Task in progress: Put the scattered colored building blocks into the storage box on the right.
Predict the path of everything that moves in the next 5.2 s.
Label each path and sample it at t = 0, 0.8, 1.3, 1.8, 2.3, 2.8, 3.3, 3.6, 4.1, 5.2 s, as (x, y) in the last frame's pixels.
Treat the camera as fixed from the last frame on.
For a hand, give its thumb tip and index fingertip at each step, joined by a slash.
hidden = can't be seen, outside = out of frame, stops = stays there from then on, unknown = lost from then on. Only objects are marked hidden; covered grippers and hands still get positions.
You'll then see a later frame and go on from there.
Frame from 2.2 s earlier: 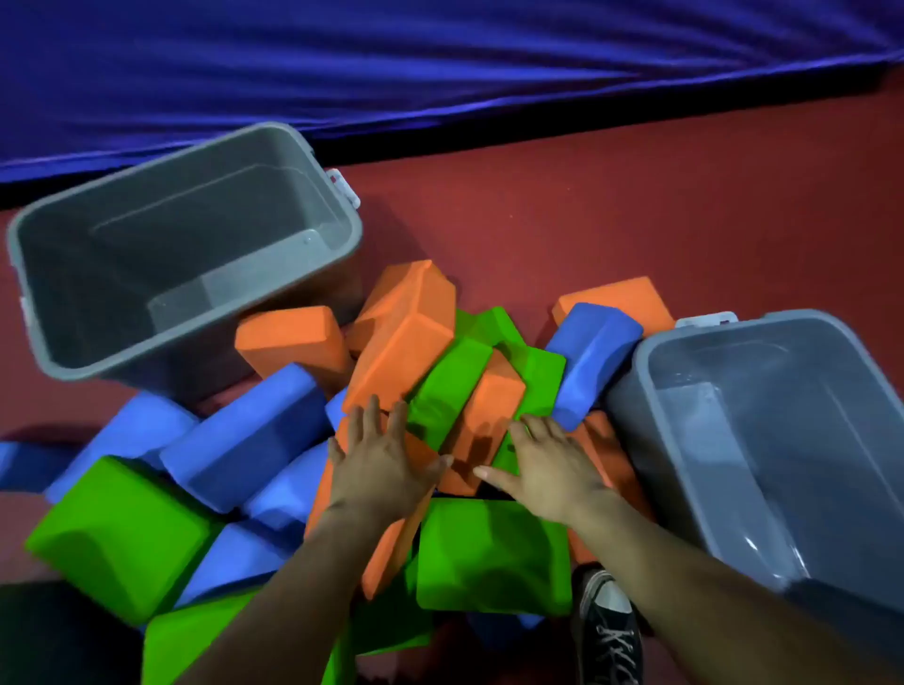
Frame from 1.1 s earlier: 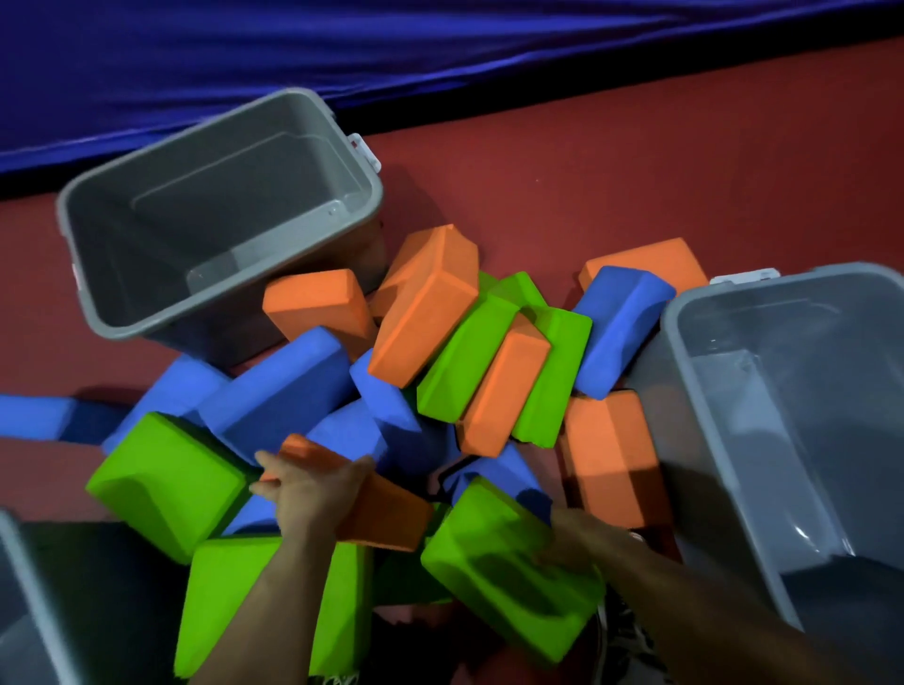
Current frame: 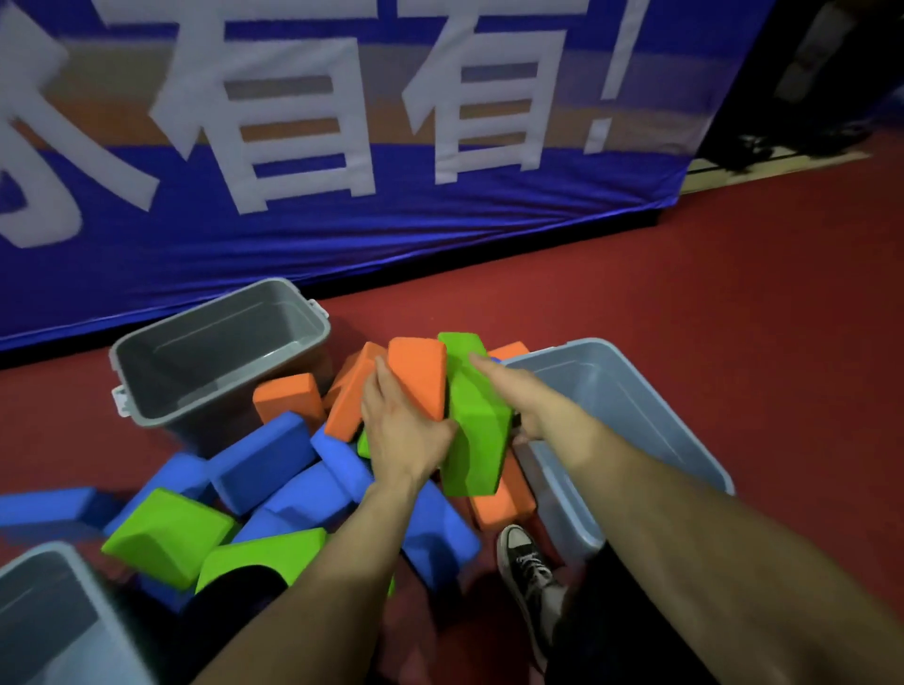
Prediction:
orange foam block: (417, 381) (565, 353) (556, 368) (540, 379) (535, 387) stops
green foam block: (473, 417) (596, 392) (567, 400) (537, 427) (547, 402) (551, 411) stops
orange foam block: (414, 417) (414, 417) (414, 417) (414, 417) (414, 417) (414, 417) (412, 429) (417, 414) (495, 347) (601, 338)
green foam block: (442, 406) (442, 406) (442, 406) (442, 406) (442, 406) (442, 406) (441, 424) (450, 405) (536, 353) (606, 366)
left hand: (452, 418)/(377, 361) (575, 347)/(547, 337) (562, 366)/(558, 358) (532, 385)/(529, 384) (500, 382)/(496, 376) (430, 394)/(420, 390) (433, 407)/(409, 407) (431, 386)/(412, 407) (505, 335)/(491, 328) (608, 326)/(609, 322)
right hand: (465, 360)/(469, 389) (608, 358)/(601, 376) (589, 367)/(577, 389) (553, 393)/(549, 424) (546, 369)/(567, 386) (454, 380)/(463, 392) (440, 379)/(452, 395) (447, 397)/(456, 398) (531, 338)/(530, 341) (606, 352)/(623, 363)

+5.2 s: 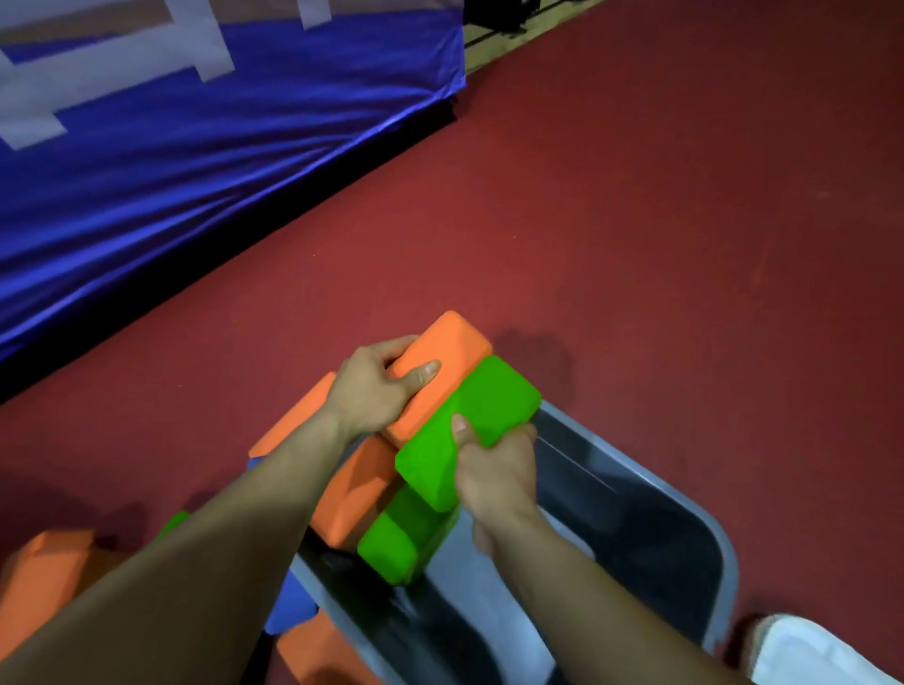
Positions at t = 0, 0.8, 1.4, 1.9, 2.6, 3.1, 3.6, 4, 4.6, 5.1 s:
orange foam block: (438, 370) (433, 400) (458, 400) (450, 406) (440, 411) stops
green foam block: (468, 428) (461, 439) (481, 440) stops
orange foam block: (42, 586) (42, 586) (42, 586) (42, 586) (42, 586) (42, 586) (87, 635) outside outside outside
left hand: (439, 365)/(438, 347) (423, 400)/(408, 378) (444, 408)/(441, 387) (431, 436)/(422, 401) outside/(174, 632) outside (56, 674)/outside outside outside unknown
right hand: (456, 417)/(494, 412) (440, 419)/(471, 429) (468, 427)/(496, 445) (469, 444)/(536, 434) (174, 650)/(240, 575) (112, 664)/(179, 610) (105, 631)/(158, 569) (82, 670)/(113, 666) outside outside

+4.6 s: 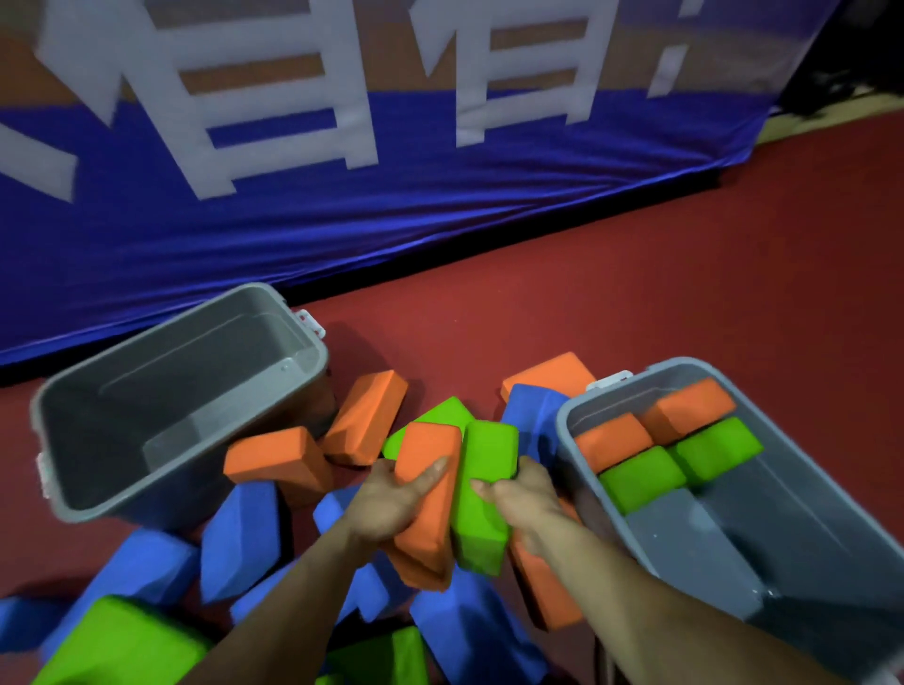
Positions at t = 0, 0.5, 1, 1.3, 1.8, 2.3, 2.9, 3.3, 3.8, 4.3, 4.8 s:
orange foam block: (425, 501) (593, 460) (776, 469) (745, 499) (680, 509) (664, 513) stops
green foam block: (484, 494) (671, 481) (865, 523) (805, 550) (706, 555) (685, 556) (708, 557) stops
left hand: (443, 467)/(428, 473) (680, 437)/(628, 443) (855, 439)/(798, 453) (798, 476)/(748, 466) (701, 502)/(657, 489) (669, 509)/(638, 473) (695, 467)/(705, 421) (670, 453)/(661, 403) (668, 445)/(670, 408) (539, 478)/(516, 424) (381, 492)/(364, 450)
right hand: (468, 491)/(480, 476) (681, 504)/(704, 470) outside/(897, 503) (817, 525)/(822, 529) (701, 539)/(733, 554) (679, 543)/(707, 562) (723, 470)/(740, 467) (667, 450)/(696, 434) (670, 442)/(696, 426) (552, 447)/(572, 432) (404, 479)/(427, 463)

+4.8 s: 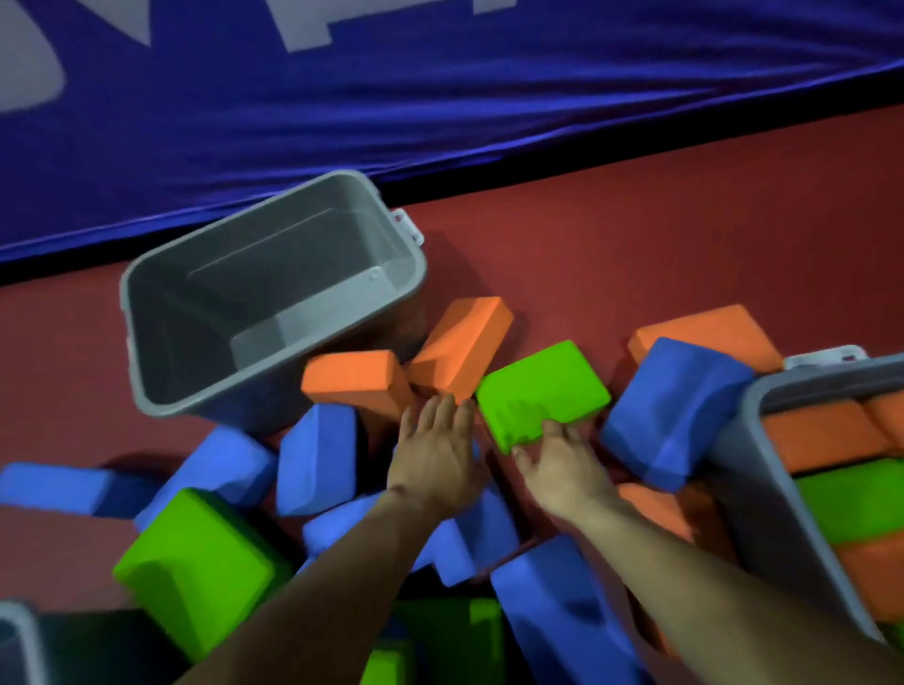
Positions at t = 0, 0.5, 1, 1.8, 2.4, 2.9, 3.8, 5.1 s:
orange foam block: (359, 383) (359, 383) (375, 397) (556, 548) outside outside outside outside
blue foam block: (473, 525) (473, 525) (466, 479) (707, 662) outside outside outside outside
left hand: (484, 460)/(466, 399) (367, 411)/(367, 355) (383, 416)/(372, 374) outside unknown
right hand: (514, 447)/(544, 429) (424, 548)/(480, 479) (454, 519)/(478, 513) outside unknown

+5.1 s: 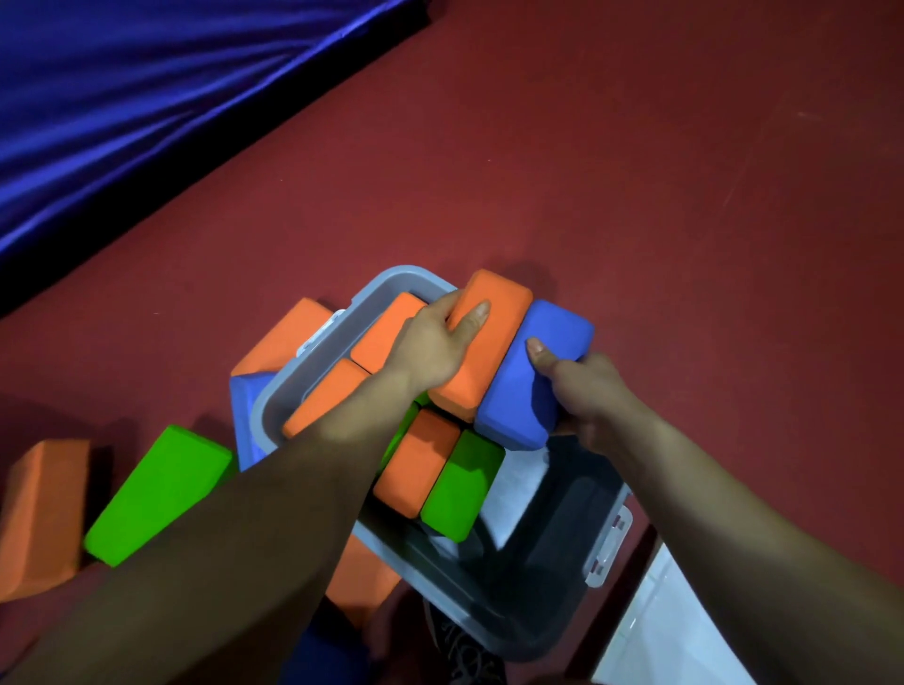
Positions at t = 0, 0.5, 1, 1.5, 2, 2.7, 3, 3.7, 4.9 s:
green foam block: (462, 484) (462, 484) (462, 484) (462, 484) (462, 484) (451, 506) (450, 505) (456, 498) (456, 498)
orange foam block: (477, 342) (478, 365) (466, 369) (468, 373) (459, 374) stops
blue foam block: (534, 374) (531, 390) (503, 395) (502, 392) (503, 399) (501, 408) stops
left hand: (485, 304)/(476, 297) (484, 330)/(470, 329) (464, 348)/(444, 322) (468, 371)/(443, 357) (481, 414)/(477, 380) (465, 440)/(453, 391) (473, 441)/(457, 385) outside/(53, 634) outside
right hand: (525, 338)/(530, 346) (525, 352)/(528, 368) (494, 362)/(506, 387) (492, 361)/(530, 386) (485, 405)/(516, 415) (458, 463)/(470, 482) (461, 462)/(479, 483) (161, 620)/(249, 579) outside

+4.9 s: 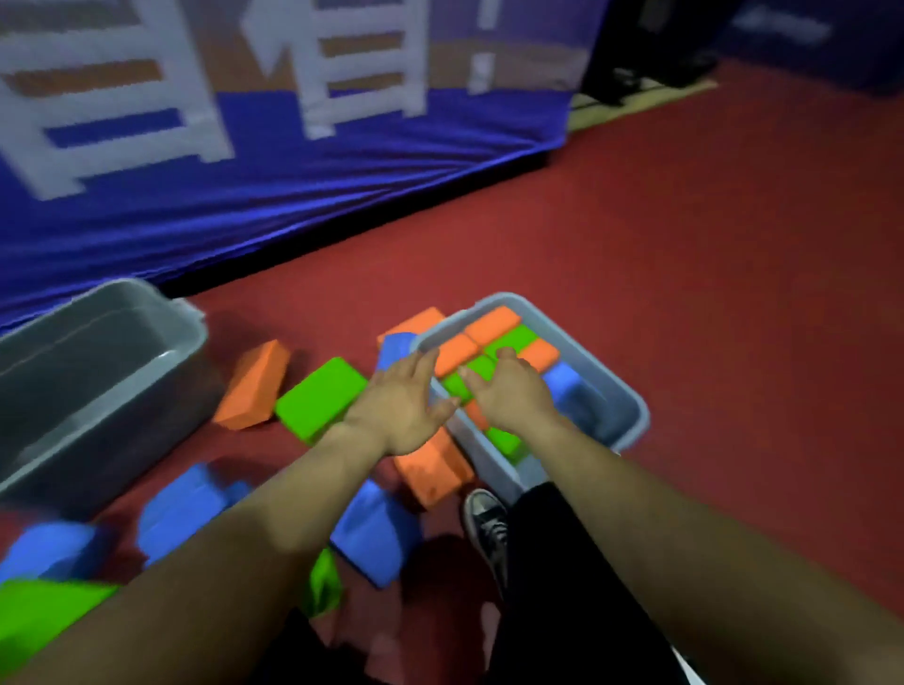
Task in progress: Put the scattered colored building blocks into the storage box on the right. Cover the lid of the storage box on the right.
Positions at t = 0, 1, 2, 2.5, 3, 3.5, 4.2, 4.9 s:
white storage box lid: (675, 516) (675, 516) (715, 536) (641, 408) (471, 263) (465, 341) (509, 384) (511, 399)
left hand: (459, 397)/(432, 350) (616, 553)/(629, 529) (666, 461)/(715, 428) (556, 357)/(580, 353) (421, 235)/(423, 217) (351, 184)/(315, 182) (467, 289)/(448, 309) (469, 306)/(452, 325)
right hand: (464, 369)/(501, 362) (624, 545)/(630, 565) (677, 500)/(695, 509) (611, 403)/(649, 408) (584, 372)/(624, 388) (636, 286)/(640, 282) (633, 385)/(633, 400) (633, 391)/(633, 411)

